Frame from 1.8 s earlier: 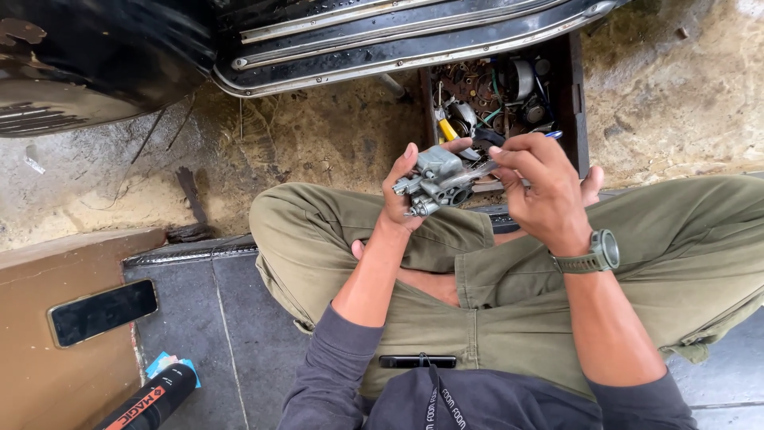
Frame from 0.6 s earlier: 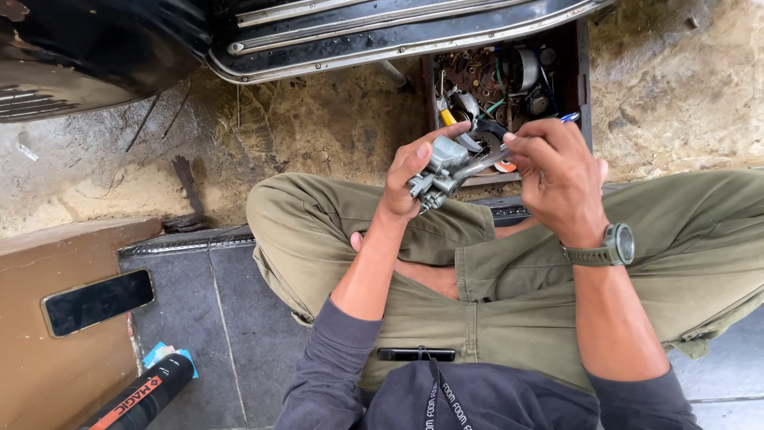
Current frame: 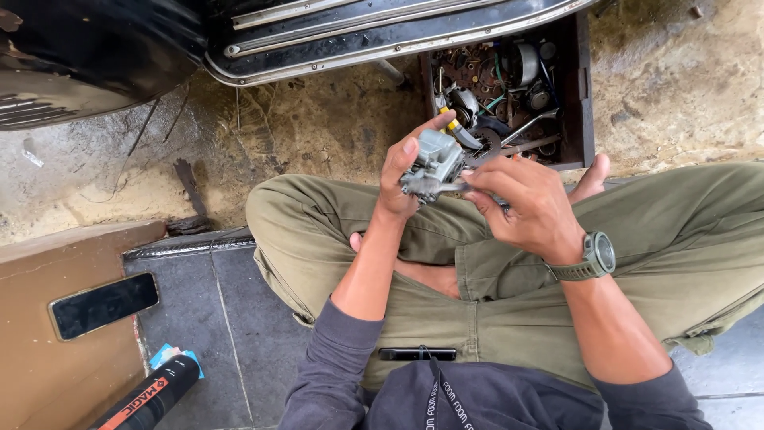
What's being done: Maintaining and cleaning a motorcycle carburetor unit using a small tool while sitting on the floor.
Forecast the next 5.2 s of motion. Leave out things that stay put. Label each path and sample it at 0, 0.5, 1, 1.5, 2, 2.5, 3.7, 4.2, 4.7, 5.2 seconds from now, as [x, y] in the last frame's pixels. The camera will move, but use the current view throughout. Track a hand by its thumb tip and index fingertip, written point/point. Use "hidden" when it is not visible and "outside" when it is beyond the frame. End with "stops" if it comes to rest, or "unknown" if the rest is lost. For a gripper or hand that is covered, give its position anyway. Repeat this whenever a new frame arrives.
grey metal carburetor: [432, 162] [426, 161] [424, 165] [423, 165] [415, 162] [409, 157] [442, 200] [438, 208] [440, 205] [439, 200]
small thin cleaning brush: [463, 188] [460, 194] [454, 204] [456, 201] [440, 234] [478, 169] [494, 177] [496, 172] [507, 160] [510, 151]
left hand: [413, 141]/[445, 110] [385, 132]/[440, 106] [389, 133]/[450, 130] [394, 133]/[448, 136] [378, 128]/[434, 127] [361, 123]/[424, 121] [436, 155]/[477, 171] [444, 158]/[474, 179] [436, 150]/[479, 195] [422, 134]/[474, 173]
right hand: [466, 190]/[466, 184] [469, 200]/[470, 198] [465, 212]/[469, 217] [470, 210]/[470, 214] [453, 234]/[450, 239] [474, 179]/[474, 164] [494, 171]/[512, 165] [496, 173]/[515, 161] [512, 157]/[535, 152] [512, 151]/[535, 141]

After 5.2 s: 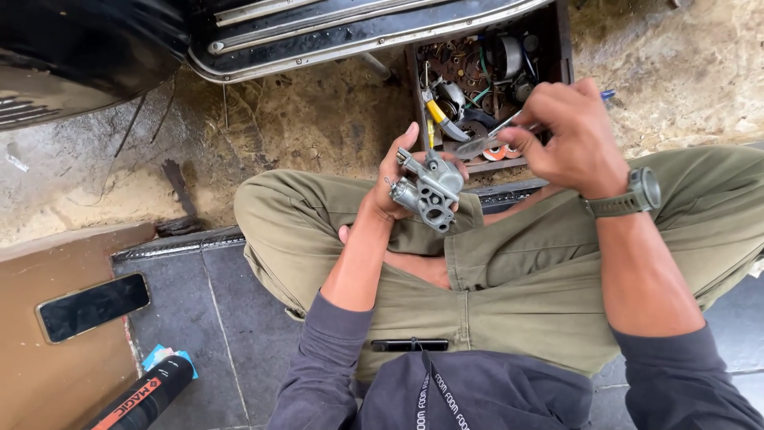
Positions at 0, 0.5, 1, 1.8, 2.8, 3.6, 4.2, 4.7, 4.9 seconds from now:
grey metal carburetor: [427, 190] [424, 179] [423, 173] stops
small thin cleaning brush: [495, 139] [480, 160] [470, 158] [467, 156] [461, 156] [459, 155] [459, 155] [471, 145] [472, 143]
left hand: [408, 125]/[462, 162] [395, 122]/[456, 154] [389, 138]/[444, 139] [381, 136]/[440, 133] [382, 134]/[445, 131] [377, 134]/[439, 125] [381, 136]/[442, 123] stops
right hand: [497, 138]/[520, 127] [477, 158]/[492, 151] [454, 165]/[474, 157] [463, 152]/[476, 152] [457, 152]/[471, 148] [455, 155]/[469, 150] [457, 154]/[470, 148] [476, 140]/[488, 137] [471, 145]/[484, 137]

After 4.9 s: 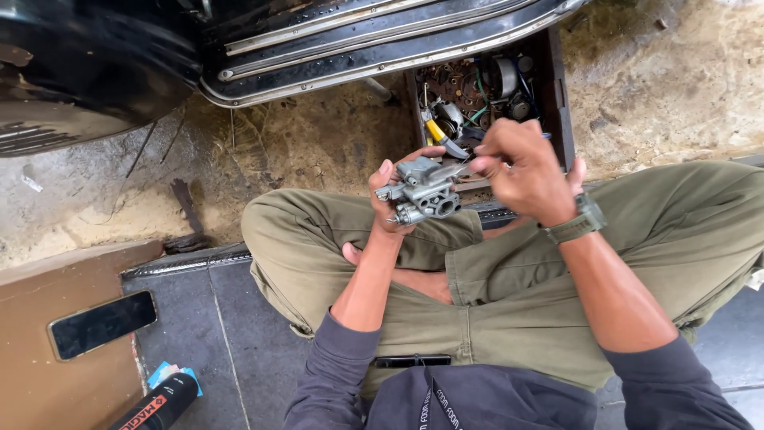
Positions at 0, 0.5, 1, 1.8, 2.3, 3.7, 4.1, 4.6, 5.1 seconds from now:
right hand: [467, 168]/[480, 160] [465, 166]/[481, 161] [455, 176]/[474, 168] [463, 167]/[483, 163] [460, 165]/[480, 168] [466, 167]/[484, 164] [453, 174]/[469, 170] [459, 171]/[474, 166] [467, 162]/[479, 160]

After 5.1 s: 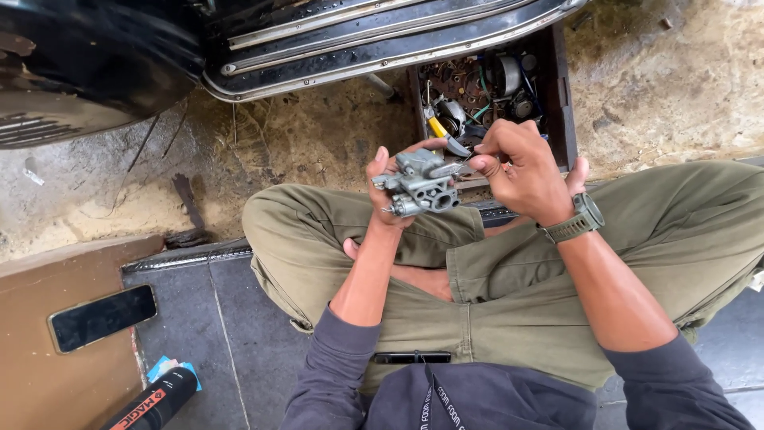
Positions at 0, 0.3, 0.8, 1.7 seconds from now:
small thin cleaning brush: [467, 165] [468, 163] [462, 170] [474, 149]
right hand: [469, 161]/[481, 159] [471, 161]/[483, 159] [458, 168]/[472, 162] [480, 142]/[493, 151]

